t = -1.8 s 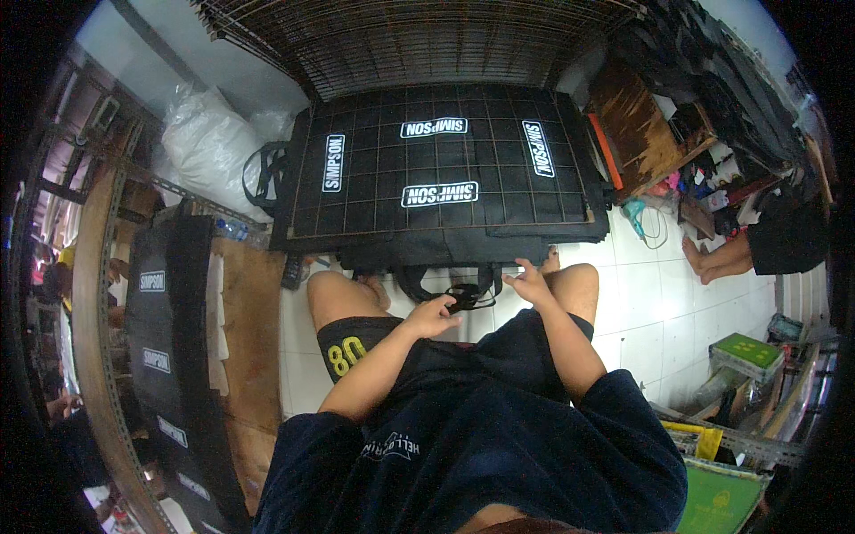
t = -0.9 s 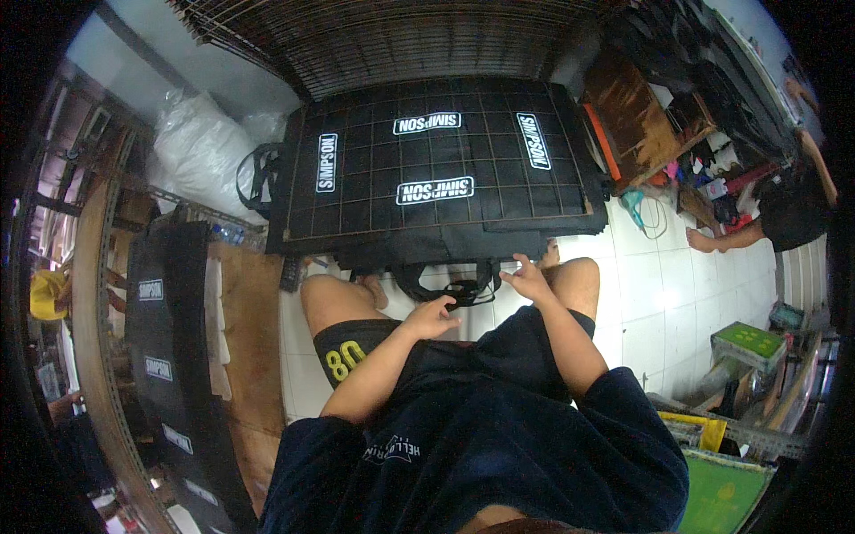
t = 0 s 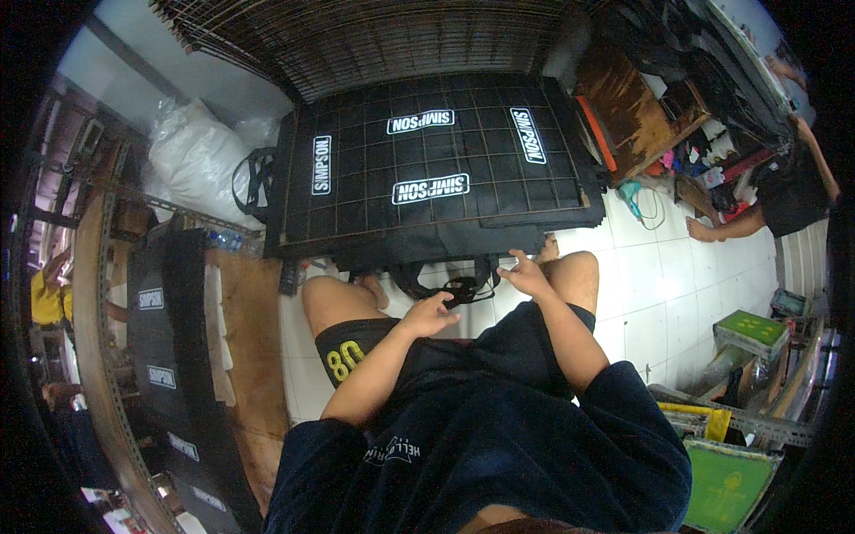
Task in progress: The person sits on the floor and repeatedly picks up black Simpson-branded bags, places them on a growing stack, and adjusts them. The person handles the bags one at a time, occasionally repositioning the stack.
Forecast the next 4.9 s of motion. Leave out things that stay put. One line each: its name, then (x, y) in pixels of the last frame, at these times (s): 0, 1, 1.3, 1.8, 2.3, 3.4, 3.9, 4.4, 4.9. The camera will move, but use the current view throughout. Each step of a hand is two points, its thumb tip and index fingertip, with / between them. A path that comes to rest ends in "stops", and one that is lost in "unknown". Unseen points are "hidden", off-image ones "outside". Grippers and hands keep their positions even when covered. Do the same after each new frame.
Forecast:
black Simpson tote bag: hidden hidden hidden hidden hidden hidden hidden (718, 40) (757, 131)
left hand: (460, 318)/(450, 297) (464, 322)/(454, 300) (463, 318)/(453, 297) (463, 317)/(453, 296) (462, 319)/(453, 297) (452, 317)/(443, 297) (449, 304)/(439, 285) (568, 169)/(555, 159) (707, 40)/(687, 19)
right hand: (499, 271)/(513, 251) (503, 274)/(517, 254) (502, 271)/(514, 251) (502, 271)/(515, 252) (500, 271)/(512, 251) (620, 181)/(620, 163) unknown

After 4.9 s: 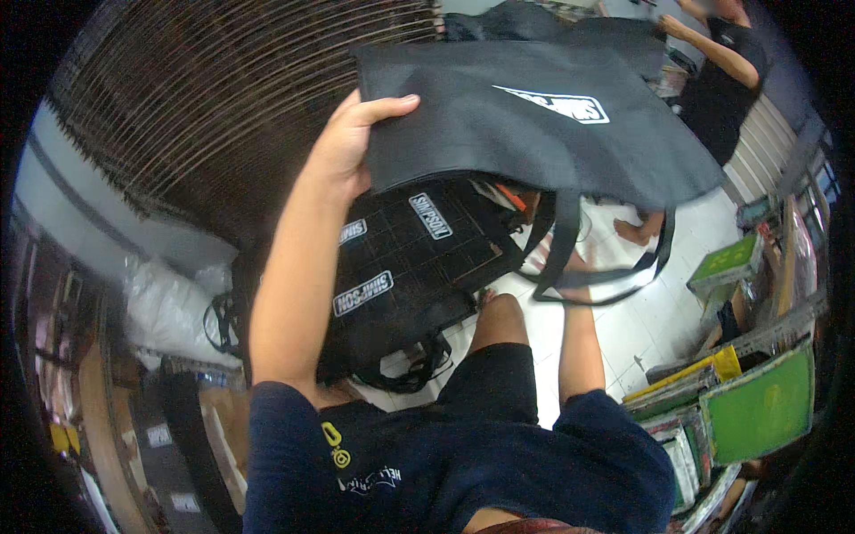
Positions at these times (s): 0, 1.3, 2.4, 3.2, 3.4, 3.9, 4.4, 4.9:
black Simpson tote bag: (534, 117) (305, 310) (338, 250) stops
left hand: (416, 101)/(415, 87) (221, 405)/(214, 377) (279, 306)/(272, 303) (280, 302)/(270, 299) (280, 303)/(270, 299) (278, 305)/(269, 301) (277, 310)/(268, 301) (277, 317)/(267, 309)
right hand: (595, 249)/(567, 220) (515, 267)/(498, 232) (439, 236)/(433, 227) (439, 234)/(433, 224) (436, 234)/(432, 223) (437, 239)/(433, 228) stops

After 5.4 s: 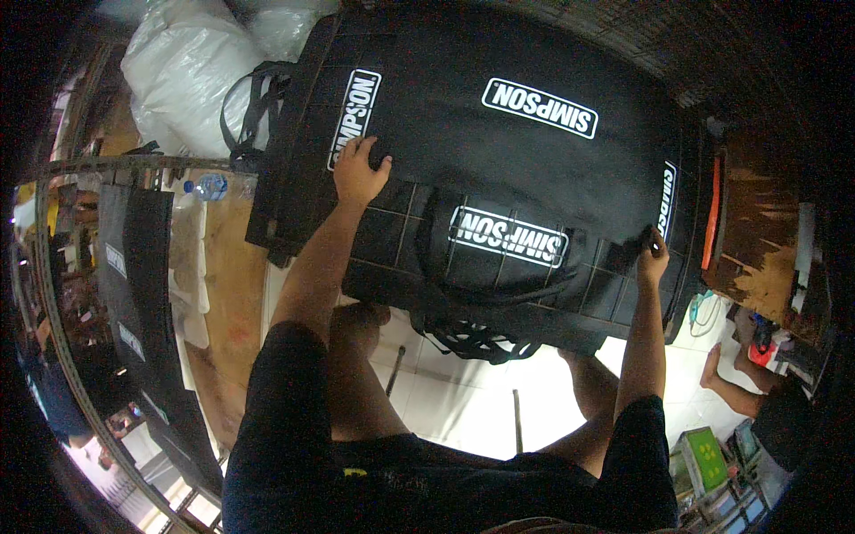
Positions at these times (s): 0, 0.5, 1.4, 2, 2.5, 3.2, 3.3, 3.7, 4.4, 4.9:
left hand: (384, 158)/(370, 138) (381, 160)/(368, 145) (464, 466)/(475, 428) (485, 428)/(485, 392) (502, 400)/(496, 368) (450, 278)/(435, 273) (451, 278)/(436, 273) (447, 286)/(429, 264) (475, 324)/(468, 279) (491, 339)/(480, 291)
right hand: (645, 239)/(651, 225) (643, 247)/(650, 228) (513, 438)/(519, 413) (523, 398)/(535, 375) (533, 392)/(538, 380) (481, 278)/(474, 269) (487, 273)/(480, 265) (476, 298)/(476, 273) (501, 302)/(517, 274) (691, 374)/(725, 360)

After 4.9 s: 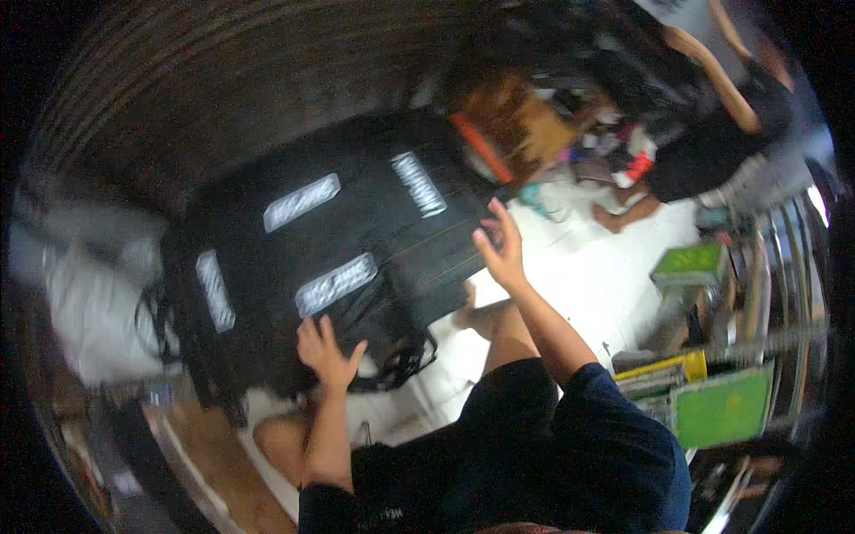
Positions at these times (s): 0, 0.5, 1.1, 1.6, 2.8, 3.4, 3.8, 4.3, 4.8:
black Simpson tote bag: hidden (641, 27) (662, 83) (561, 178) (345, 280) (354, 288) (345, 290) stops
left hand: (364, 343)/(325, 317) (416, 274)/(394, 244) (692, 123)/(665, 107) (538, 207)/(490, 47) (262, 383)/(249, 364) (277, 379)/(265, 374) (271, 380)/(261, 377) stops
right hand: (478, 234)/(497, 202) (729, 114)/(658, 71) (684, 149)/(667, 133) (663, 290)/(636, 261) (495, 283)/(497, 279) (497, 308)/(496, 298) (490, 300)/(489, 294) (488, 299)/(486, 292) (482, 300)/(483, 292)

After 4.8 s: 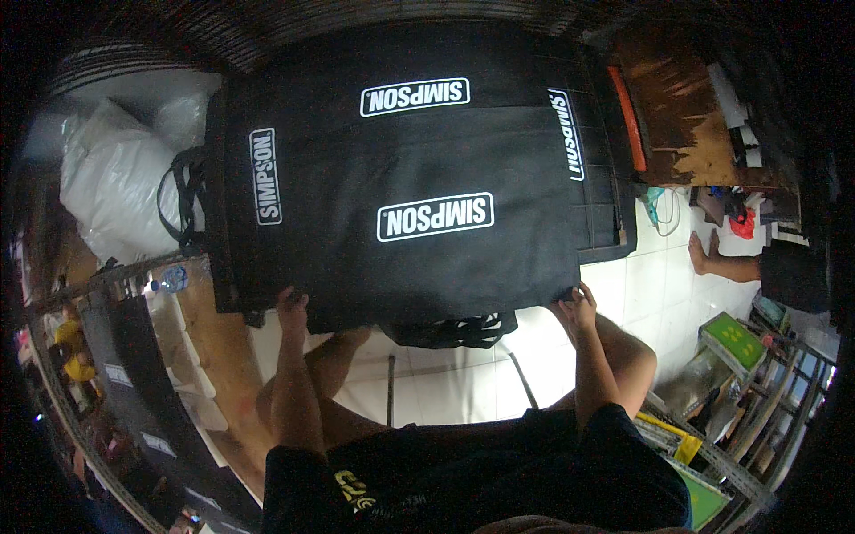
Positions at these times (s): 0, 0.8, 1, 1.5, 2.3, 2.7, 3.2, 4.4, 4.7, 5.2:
left hand: (303, 297)/(293, 286) (290, 293)/(260, 292) (300, 303)/(269, 292) (474, 405)/(469, 375) (475, 398)/(461, 364) (469, 398)/(457, 365) (464, 396)/(455, 371) (470, 390)/(459, 361) (490, 384)/(482, 356) (487, 373)/(476, 343)
right hand: (574, 291)/(576, 281) (592, 284)/(598, 284) (600, 306)/(595, 300) (592, 371)/(588, 356) (539, 330)/(544, 317) (521, 345)/(528, 325) (520, 346)/(528, 326) (523, 344)/(529, 325) (546, 337)/(544, 331) (534, 362)/(542, 362)

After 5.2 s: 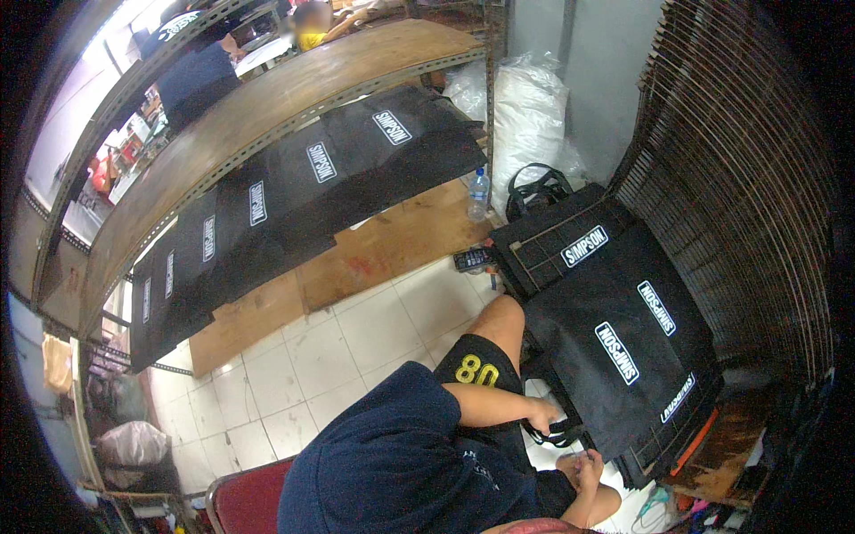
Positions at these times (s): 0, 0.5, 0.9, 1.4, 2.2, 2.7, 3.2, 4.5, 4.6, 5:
black Simpson tote bag: hidden hidden hidden hidden hidden outside (656, 526) (671, 399) stops
left hand: (543, 438)/(553, 421) (537, 433)/(544, 418) (528, 427)/(539, 412) (525, 425)/(533, 408) (577, 437)/(574, 427) (659, 496)/(656, 512) (656, 441)/(663, 424) (628, 389)/(632, 379) (626, 391)/(633, 378) (619, 393)/(624, 386)
right hand: (586, 448)/(583, 457) (580, 452)/(586, 447) (579, 447)/(583, 444) (672, 499)/(672, 490) unknown

